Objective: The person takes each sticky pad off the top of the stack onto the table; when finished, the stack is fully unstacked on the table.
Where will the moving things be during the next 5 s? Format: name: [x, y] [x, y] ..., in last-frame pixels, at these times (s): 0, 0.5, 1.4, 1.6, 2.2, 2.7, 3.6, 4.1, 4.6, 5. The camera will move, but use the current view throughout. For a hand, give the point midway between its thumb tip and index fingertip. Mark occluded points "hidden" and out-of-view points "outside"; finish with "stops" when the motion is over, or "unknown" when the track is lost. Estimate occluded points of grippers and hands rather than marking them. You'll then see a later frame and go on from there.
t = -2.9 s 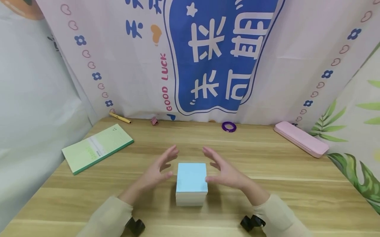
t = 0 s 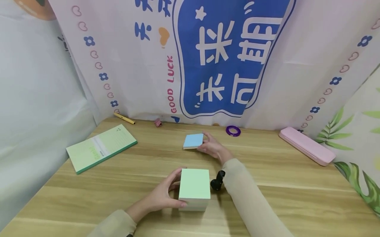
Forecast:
green sticky note pad: [195, 184] [195, 184] [195, 184] [195, 184] [195, 183] [208, 182] [223, 144] [219, 142] stops
right hand: [196, 140] [195, 140] [202, 151] [202, 166] [197, 182] [210, 180] [226, 144] [221, 141] stops

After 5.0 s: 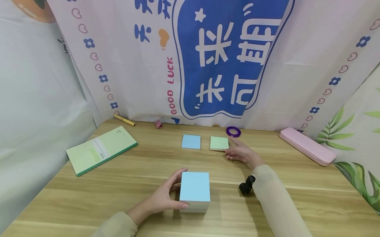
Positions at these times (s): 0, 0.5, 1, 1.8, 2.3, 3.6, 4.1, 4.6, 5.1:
blue sticky note pad: [195, 186] [195, 186] [195, 186] [196, 186] [204, 186] [251, 144] stops
right hand: [222, 143] [226, 147] [212, 166] [199, 185] [208, 183] [254, 144] [252, 145] [250, 145] [252, 143]

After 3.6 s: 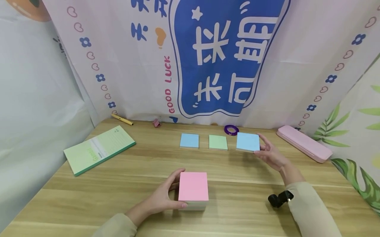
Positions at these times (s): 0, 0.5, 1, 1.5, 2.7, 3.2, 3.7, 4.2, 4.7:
pink sticky note pad: [194, 186] [194, 186] [194, 186] [194, 186] [194, 186] [195, 187] [200, 186] [212, 181] [250, 155]
right hand: [252, 143] [249, 143] [248, 143] [250, 141] [205, 180] [197, 185] [203, 184] [217, 177] [255, 154]

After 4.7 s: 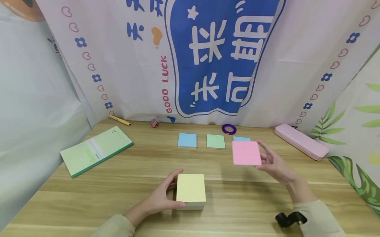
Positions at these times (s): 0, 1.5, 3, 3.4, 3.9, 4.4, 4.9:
pink sticky note pad: [246, 153] [269, 145] stops
yellow sticky note pad: [191, 188] [191, 188] [191, 188] [191, 188] [192, 185] [192, 186] [208, 180]
right hand: [252, 153] [274, 147] [233, 153] [206, 173] [195, 185] [195, 186] [211, 178]

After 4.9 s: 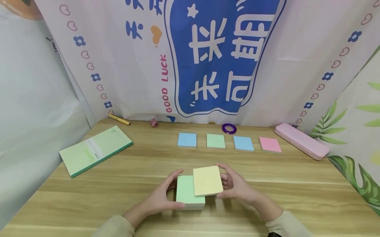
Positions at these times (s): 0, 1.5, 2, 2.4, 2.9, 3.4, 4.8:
yellow sticky note pad: [208, 181] [189, 161] stops
green sticky note pad: [188, 190] [188, 190] [188, 190] [188, 190] [188, 190] [198, 188] [219, 164]
left hand: [179, 185] [177, 190] [177, 192] stops
right hand: [211, 178] [192, 158] [193, 159] [197, 170] [194, 187] [201, 187] [223, 161]

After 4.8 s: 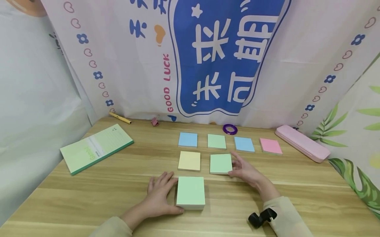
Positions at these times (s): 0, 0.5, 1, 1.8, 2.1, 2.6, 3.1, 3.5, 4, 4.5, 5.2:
green sticky note pad: [191, 191] [191, 191] [191, 191] [191, 191] [198, 190] [219, 177] [254, 162] [254, 167] [252, 166] [255, 165] [255, 165]
right hand: [224, 162] [227, 157] [206, 173] [195, 188] [201, 186] [224, 174] [257, 161] [258, 166] [256, 166] [261, 161] [224, 162]

